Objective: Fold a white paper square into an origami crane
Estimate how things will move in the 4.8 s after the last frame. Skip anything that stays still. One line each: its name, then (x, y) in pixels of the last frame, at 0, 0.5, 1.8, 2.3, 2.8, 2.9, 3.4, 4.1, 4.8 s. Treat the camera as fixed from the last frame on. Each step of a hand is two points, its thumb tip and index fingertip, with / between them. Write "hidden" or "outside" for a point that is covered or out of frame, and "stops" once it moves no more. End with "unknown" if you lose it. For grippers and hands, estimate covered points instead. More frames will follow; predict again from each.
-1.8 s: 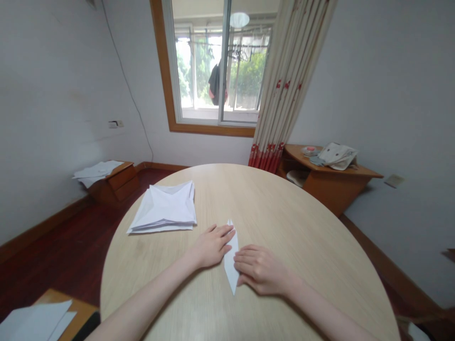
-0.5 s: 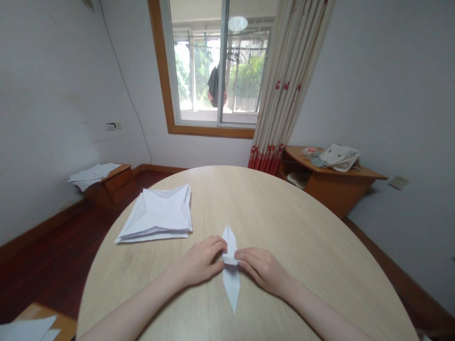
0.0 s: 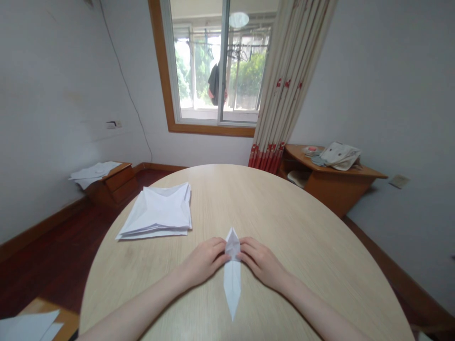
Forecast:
white origami paper crane: (232, 263) (235, 263) (235, 265) (235, 261) (238, 262) (238, 262) (243, 260) (230, 256) (224, 257)
left hand: (230, 255)/(230, 258) (226, 254)/(229, 232) (229, 258)/(232, 248) (229, 254)/(231, 245) (232, 255)/(228, 249) (230, 252)/(229, 249) (227, 253)/(240, 249) (226, 247)/(223, 254) (218, 244)/(219, 244)
right hand: (238, 253)/(235, 257) (240, 250)/(238, 254) (238, 255)/(230, 238) (241, 248)/(239, 244) (241, 250)/(243, 256) (241, 249)/(243, 254) (243, 249)/(240, 253) (241, 255)/(229, 251) (239, 261)/(225, 246)

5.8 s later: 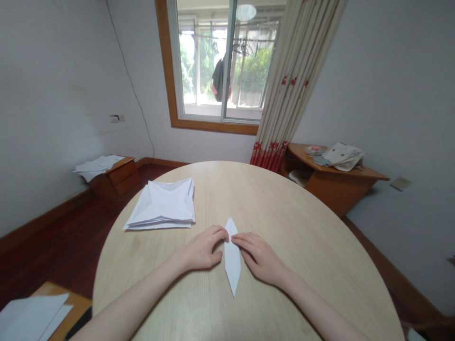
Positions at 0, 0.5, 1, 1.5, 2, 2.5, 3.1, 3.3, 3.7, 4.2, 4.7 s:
white origami paper crane: (232, 254) (234, 251) (235, 241) (235, 240) (233, 240) (233, 241) (233, 242) (233, 242) (235, 239) (237, 241) (237, 235)
left hand: (219, 252)/(231, 244) (227, 257)/(232, 245) (234, 252)/(231, 250) (231, 249)/(233, 239) (230, 249)/(234, 227) (232, 248)/(236, 236) (231, 252)/(235, 237) (232, 253)/(235, 237) (233, 246)/(236, 237) (237, 255)/(239, 237) (234, 245)/(230, 238)
right hand: (242, 250)/(229, 242) (241, 253)/(233, 246) (239, 249)/(236, 250) (240, 246)/(236, 244) (239, 246)/(236, 236) (239, 247)/(231, 231) (239, 247)/(229, 234) (240, 246)/(230, 233) (244, 238)/(242, 248) (241, 241)/(247, 254) (245, 241)/(248, 251)

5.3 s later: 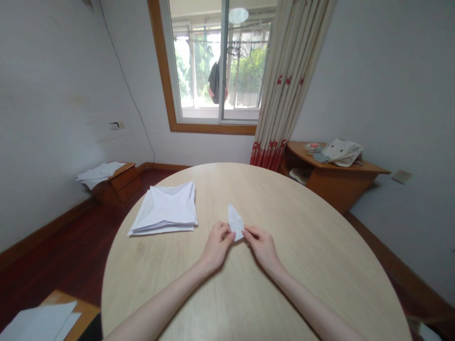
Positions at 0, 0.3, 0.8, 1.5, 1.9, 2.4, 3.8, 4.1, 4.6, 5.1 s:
white origami paper crane: (235, 224) (236, 228) (232, 229) (236, 226) (236, 225) (234, 228) (235, 239) (236, 240) (236, 244) (238, 244)
left hand: (234, 233)/(233, 240) (235, 237)/(236, 243) (239, 239)/(237, 246) (233, 234)/(237, 238) (234, 234)/(230, 231) (233, 236)/(228, 221) (231, 233)/(228, 233) (234, 235)/(235, 238) stops
right hand: (241, 229)/(237, 230) (242, 231)/(237, 229) (241, 235)/(234, 233) (238, 240)/(234, 232) (238, 240)/(235, 232) (242, 237)/(236, 223) (236, 243)/(236, 239) (235, 248)/(235, 241) (240, 240)/(237, 243) (241, 240)/(238, 243)

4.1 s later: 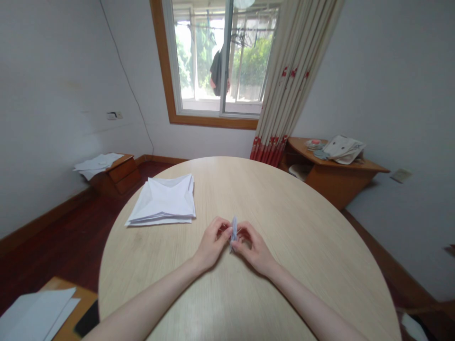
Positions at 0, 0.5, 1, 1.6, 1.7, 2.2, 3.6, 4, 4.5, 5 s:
white origami paper crane: (234, 233) (233, 236) (236, 236) (234, 230) (235, 231) (235, 235) (236, 219) (237, 219) (236, 225) (234, 226)
left hand: (232, 227)/(233, 231) (230, 226)/(233, 229) (232, 230)/(233, 233) (225, 223)/(219, 227) (226, 225)/(218, 226) (231, 226)/(221, 225) (219, 215)/(217, 216) (218, 216)/(217, 217) (221, 217)/(220, 221) (221, 221)/(219, 221)
right hand: (232, 240)/(233, 234) (238, 233)/(235, 236) (239, 233)/(236, 236) (241, 229)/(243, 232) (243, 228)/(244, 231) (242, 228)/(244, 236) (256, 216)/(255, 221) (257, 216)/(257, 222) (255, 217)/(255, 220) (251, 225)/(249, 220)

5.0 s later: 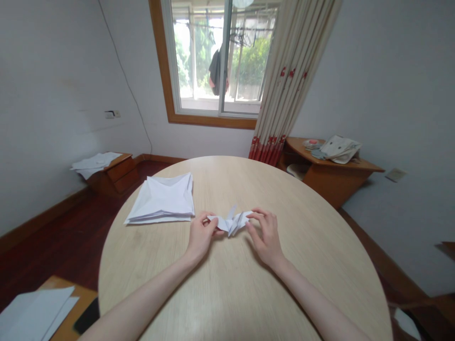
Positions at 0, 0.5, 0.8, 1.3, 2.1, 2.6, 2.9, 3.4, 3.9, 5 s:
white origami paper crane: (232, 224) (234, 228) (234, 228) (236, 226) (236, 225) (236, 226) (236, 225) (234, 225) (237, 232) (255, 220)
left hand: (220, 219)/(218, 219) (224, 229)/(214, 222) (223, 233)/(226, 229) (224, 235)/(232, 237) (223, 234)/(235, 231) (223, 235)/(236, 232) (223, 236)/(234, 232) (222, 230)/(229, 220) (221, 221)/(221, 211) (233, 225)/(233, 214)
right hand: (250, 223)/(247, 218) (247, 227)/(242, 222) (247, 225)/(243, 224) (247, 227)/(244, 214) (250, 230)/(238, 229) (243, 233)/(242, 232) (244, 229)/(243, 228) (245, 228)/(243, 225) (273, 209)/(267, 210) (263, 215)/(264, 216)

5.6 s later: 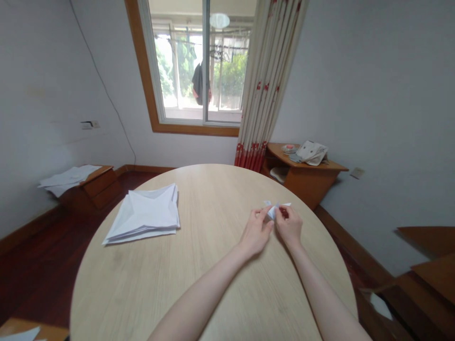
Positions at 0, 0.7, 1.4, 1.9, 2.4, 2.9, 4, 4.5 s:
white origami paper crane: (273, 211) (281, 211) stops
creased white paper square: (147, 211) (147, 211) (147, 211) (147, 211) (147, 211) (149, 208) (153, 206) (160, 205)
left hand: (271, 222)/(271, 207) (277, 218)/(274, 207) (260, 209)/(260, 197) (201, 207)/(202, 198) (144, 209)/(147, 203) (127, 218)/(116, 212) (125, 210)/(127, 203) (127, 209)/(131, 202)
right hand: (277, 208)/(277, 209) (285, 206)/(287, 207) (283, 206)/(285, 200) (231, 238)/(225, 231) (196, 238)/(189, 233) (173, 220)/(174, 211) (179, 222)/(172, 210) (186, 222)/(182, 211)

